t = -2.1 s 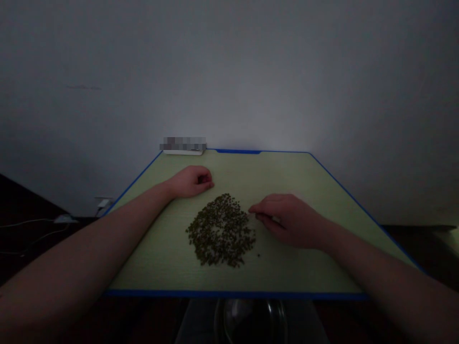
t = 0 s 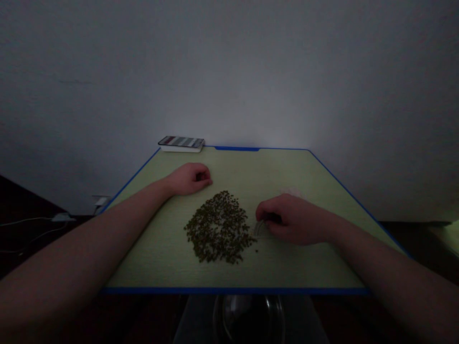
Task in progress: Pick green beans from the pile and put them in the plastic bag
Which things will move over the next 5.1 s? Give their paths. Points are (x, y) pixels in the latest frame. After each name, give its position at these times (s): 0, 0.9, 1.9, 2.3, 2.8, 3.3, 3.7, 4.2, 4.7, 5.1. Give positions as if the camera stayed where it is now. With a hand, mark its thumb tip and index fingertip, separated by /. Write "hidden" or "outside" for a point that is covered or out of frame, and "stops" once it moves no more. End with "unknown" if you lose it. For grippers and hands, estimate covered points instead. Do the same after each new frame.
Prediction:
clear flat plastic scraper: (261, 228) (261, 221) (259, 220) (260, 217) (257, 220) (255, 216) (261, 212) (261, 209) (261, 204) (285, 200)
right hand: (273, 223)/(261, 226) (273, 218)/(264, 219) (272, 217)/(262, 217) (271, 215)/(263, 214) (268, 217)/(258, 216) (263, 216)/(253, 214) (271, 209)/(263, 208) (270, 208)/(263, 206) (269, 200)/(259, 196) (288, 193)/(279, 190)

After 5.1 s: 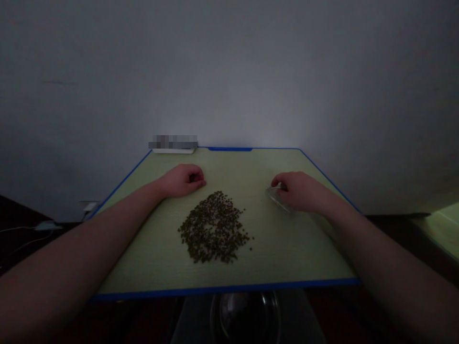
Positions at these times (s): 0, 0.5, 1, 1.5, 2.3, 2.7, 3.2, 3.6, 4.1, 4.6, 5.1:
clear flat plastic scraper: (278, 198) (253, 225) (267, 242) (270, 243) (275, 248) (274, 245) (270, 254) (279, 248) (286, 210) (261, 240) (267, 253)
small batch of green mung beans: hidden hidden (255, 254) (261, 257) (262, 260) (262, 260) (261, 264) stops
right hand: (280, 191)/(272, 189) (256, 219)/(237, 220) (267, 232)/(251, 238) (272, 234)/(257, 240) (277, 238)/(263, 242) (274, 235)/(261, 238) (272, 243)/(257, 247) (278, 233)/(266, 236) (284, 201)/(274, 200) (262, 231)/(247, 235) (269, 242)/(256, 246)

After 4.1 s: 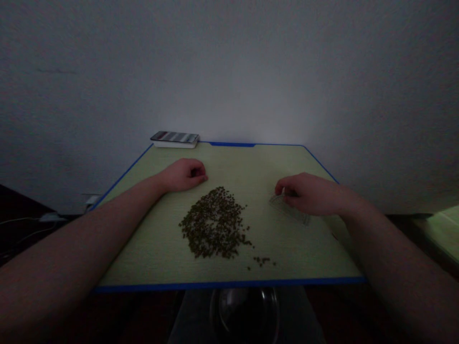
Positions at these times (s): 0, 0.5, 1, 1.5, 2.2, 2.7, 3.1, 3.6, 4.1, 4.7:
clear flat plastic scraper: (289, 207) (263, 237) (269, 250) (271, 254) (285, 233) (272, 247) (278, 242) (270, 238) (277, 237) (281, 219)
right hand: (287, 198)/(277, 197) (264, 228)/(249, 231) (271, 239)/(258, 243) (269, 243)/(257, 247) (279, 220)/(270, 221) (270, 232)/(259, 232) (274, 229)/(264, 230) (271, 225)/(260, 226) (272, 225)/(262, 223) (281, 209)/(269, 207)

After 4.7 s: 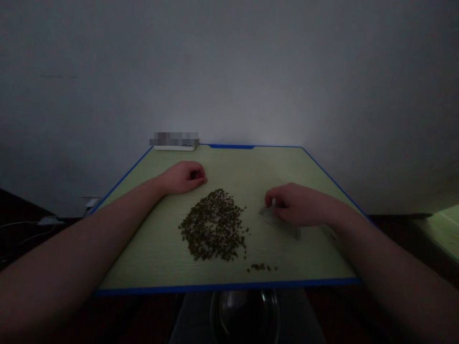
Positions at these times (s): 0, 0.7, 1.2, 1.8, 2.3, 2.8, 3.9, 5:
clear flat plastic scraper: (280, 220) (265, 238) (262, 241) (265, 245) (286, 222) (254, 221) (256, 238) (257, 243)
right hand: (280, 210)/(268, 208) (262, 227)/(251, 229) (262, 231)/(249, 233) (266, 231)/(254, 232) (287, 209)/(276, 207) (262, 215)/(247, 215) (258, 227)/(245, 231) (259, 233)/(242, 237)

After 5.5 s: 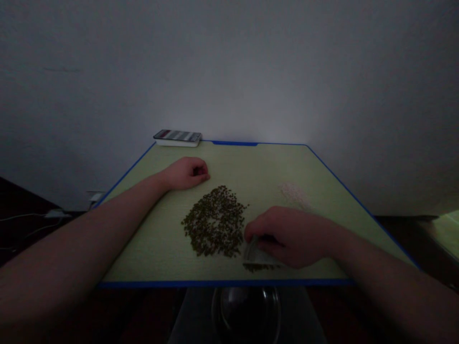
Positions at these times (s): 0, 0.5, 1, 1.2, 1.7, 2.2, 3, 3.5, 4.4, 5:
clear flat plastic scraper: (260, 256) (266, 267) (267, 270) (271, 271) (270, 270) (264, 270) (270, 273) (281, 272) (256, 272) (268, 275)
small batch of green mung beans: (260, 267) (260, 276) (257, 278) (254, 277) (255, 278) (252, 278) (247, 278) (244, 277) (240, 280) hidden
right hand: (264, 245)/(251, 250) (264, 256)/(252, 259) (266, 257)/(252, 257) (268, 257)/(256, 258) (267, 255)/(257, 257) (260, 258)/(246, 259) (267, 260)/(255, 260) (272, 261)/(260, 263) (257, 259)/(239, 264) (265, 273)/(255, 282)

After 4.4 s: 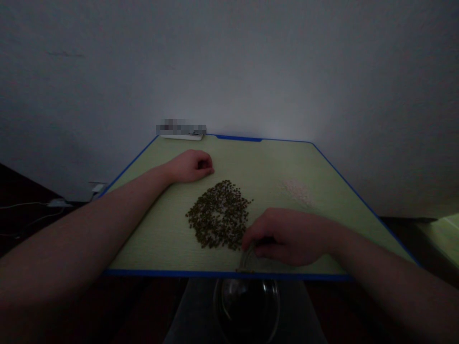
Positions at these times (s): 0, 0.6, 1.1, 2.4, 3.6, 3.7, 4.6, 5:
clear flat plastic scraper: (260, 265) (272, 268) (260, 253) (264, 242) (257, 246) (257, 246) (251, 261) (264, 265)
right hand: (261, 253)/(243, 256) (270, 266)/(259, 274) (257, 244)/(239, 248) (270, 233)/(255, 236) (258, 237)/(239, 239) (257, 235)/(240, 239) (251, 249)/(234, 254) (261, 257)/(244, 263)

